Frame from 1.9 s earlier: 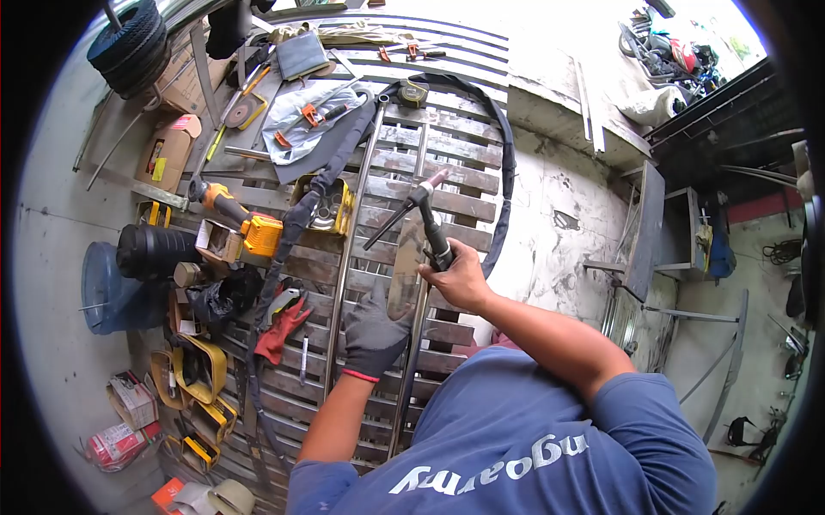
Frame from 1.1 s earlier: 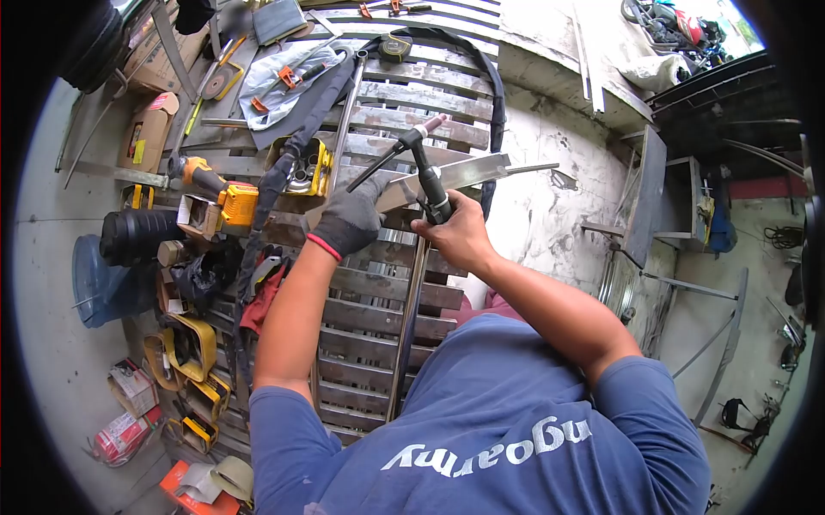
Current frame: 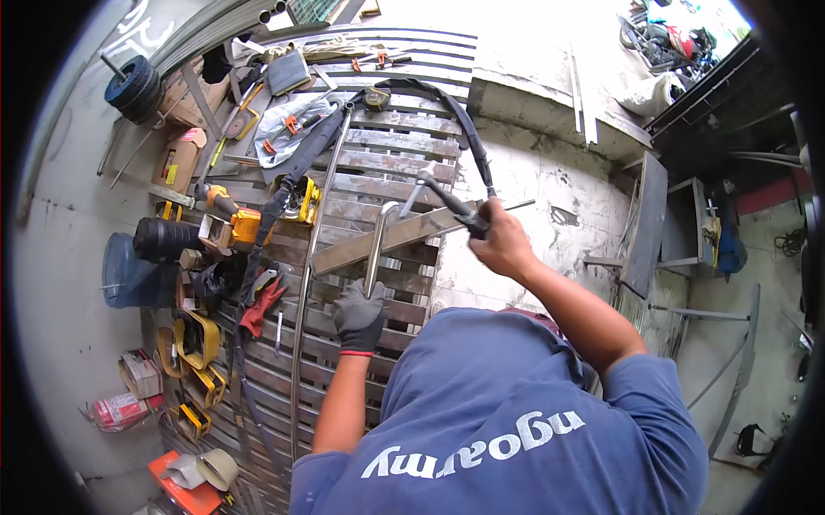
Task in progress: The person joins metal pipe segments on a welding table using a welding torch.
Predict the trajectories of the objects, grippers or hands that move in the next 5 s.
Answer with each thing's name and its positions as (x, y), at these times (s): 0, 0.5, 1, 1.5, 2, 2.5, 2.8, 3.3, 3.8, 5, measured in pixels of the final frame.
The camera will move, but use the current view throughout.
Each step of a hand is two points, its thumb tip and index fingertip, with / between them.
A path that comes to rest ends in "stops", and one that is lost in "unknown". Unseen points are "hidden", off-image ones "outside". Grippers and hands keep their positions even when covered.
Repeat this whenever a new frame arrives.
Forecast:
black TIG welding torch: (459, 210) (607, 224) (462, 213) (401, 204) (400, 209) (386, 200) (345, 181) (350, 180) (387, 200) (405, 200)
steel pipe with curved elbow end: (370, 277) (385, 273) (371, 255) (341, 250) (345, 253) (342, 251) (341, 255) (341, 256) (339, 252) (338, 248)
left hand: (382, 284)/(369, 289) (389, 275)/(373, 282) (366, 261)/(373, 270) (348, 261)/(348, 272) (340, 269)/(350, 279) (343, 266)/(353, 281) (342, 269)/(350, 289) (341, 271)/(348, 283) (343, 266)/(353, 281) (336, 262)/(351, 281)
right hand: (475, 237)/(485, 215) (612, 249)/(623, 226) (477, 248)/(482, 209) (420, 227)/(416, 191) (417, 232)/(416, 201) (399, 228)/(405, 190) (348, 217)/(369, 169) (350, 217)/(374, 167) (403, 223)/(402, 187) (419, 220)/(422, 192)

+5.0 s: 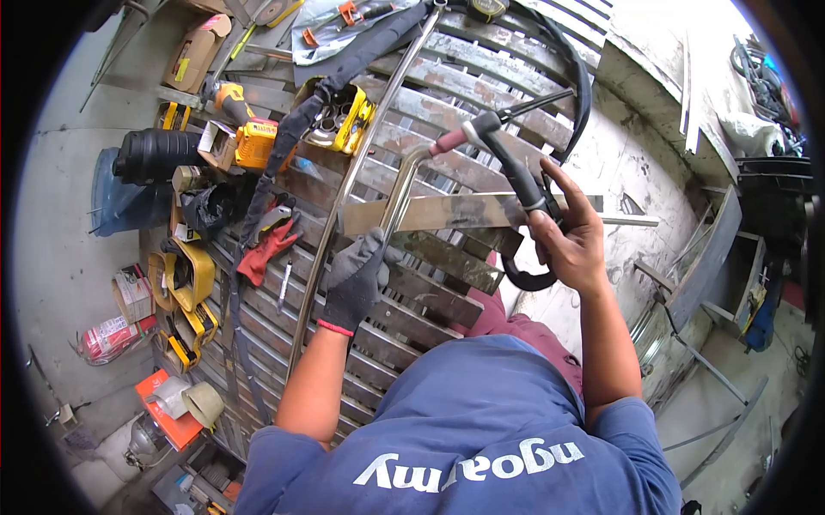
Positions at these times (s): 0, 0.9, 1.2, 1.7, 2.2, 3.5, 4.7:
black TIG welding torch: (517, 173) (573, 169) (596, 235) (490, 336) (517, 355) (491, 391) (485, 387)
steel pipe with curved elbow end: (388, 224) (392, 222) (379, 259) (335, 310) stops
left hand: (378, 233)/(394, 260) (386, 235)/(389, 250) (384, 249)/(346, 243) (416, 473)/(386, 467) (336, 489)/(332, 485) (185, 438)/(187, 429) (186, 432)/(188, 426)
right hand: (533, 217)/(543, 167) (585, 211)/(594, 164) (604, 288)/(633, 233) (523, 348)/(510, 330) (544, 373)/(539, 355) (488, 402)/(509, 389) (483, 398)/(513, 393)

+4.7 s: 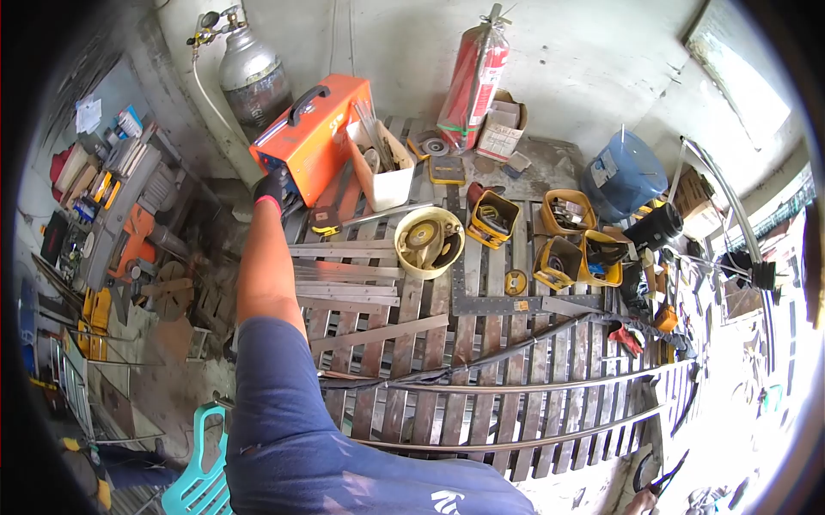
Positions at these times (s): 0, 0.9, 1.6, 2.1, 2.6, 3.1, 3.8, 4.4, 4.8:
black TIG welding torch: (643, 471) (674, 505) (685, 475) (679, 430) (675, 424) stops
steel pipe with curved elbow end: (483, 448) (483, 448) (599, 379) (565, 388) stops
left hand: (283, 164)/(287, 166) (562, 415)/(582, 390) (657, 439)/(659, 429) (654, 412)/(650, 406) stops
right hand: (650, 471)/(653, 476) (660, 510)/(673, 510) (670, 488)/(687, 481) (672, 444)/(683, 438) (670, 437)/(679, 431) stops

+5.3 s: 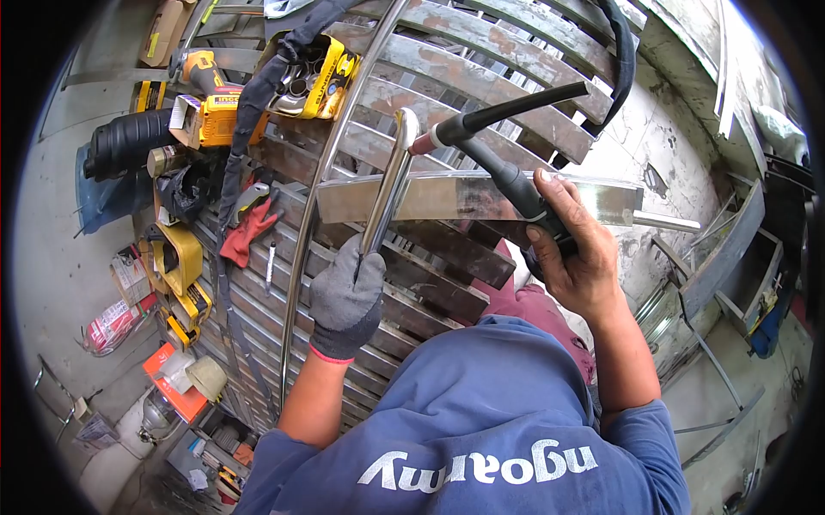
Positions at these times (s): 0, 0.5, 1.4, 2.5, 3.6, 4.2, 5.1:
right hand: (531, 230)/(539, 179) (534, 229)/(549, 174) (535, 229)/(552, 172) (533, 234)/(546, 174) (536, 228)/(554, 172) (536, 231)/(547, 177) (533, 233)/(548, 178)

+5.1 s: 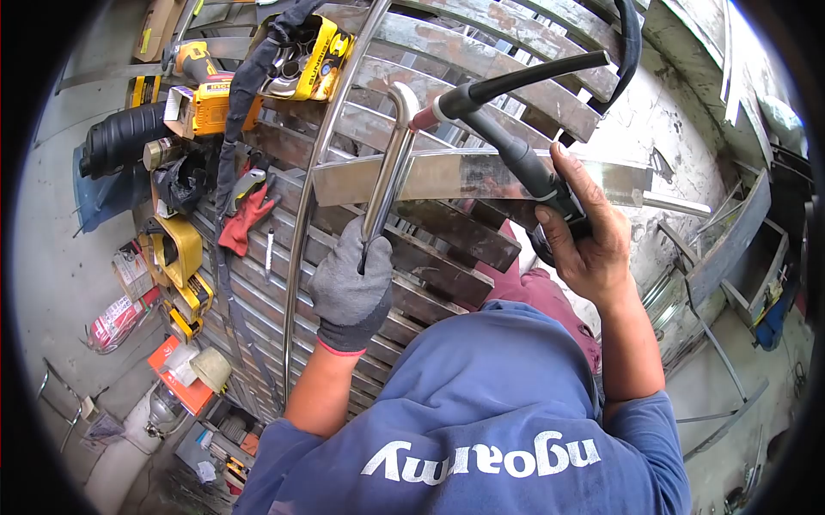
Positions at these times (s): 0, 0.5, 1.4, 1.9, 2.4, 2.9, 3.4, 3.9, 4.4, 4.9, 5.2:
left hand: (376, 241)/(365, 218) (369, 245)/(368, 245) (378, 244)/(365, 222) (378, 241)/(366, 216) (378, 243)/(365, 217) (378, 243)/(365, 216) (377, 245)/(362, 221) (383, 242)/(362, 216) (375, 246)/(362, 222) (383, 241)/(360, 215) (380, 243)/(357, 225)

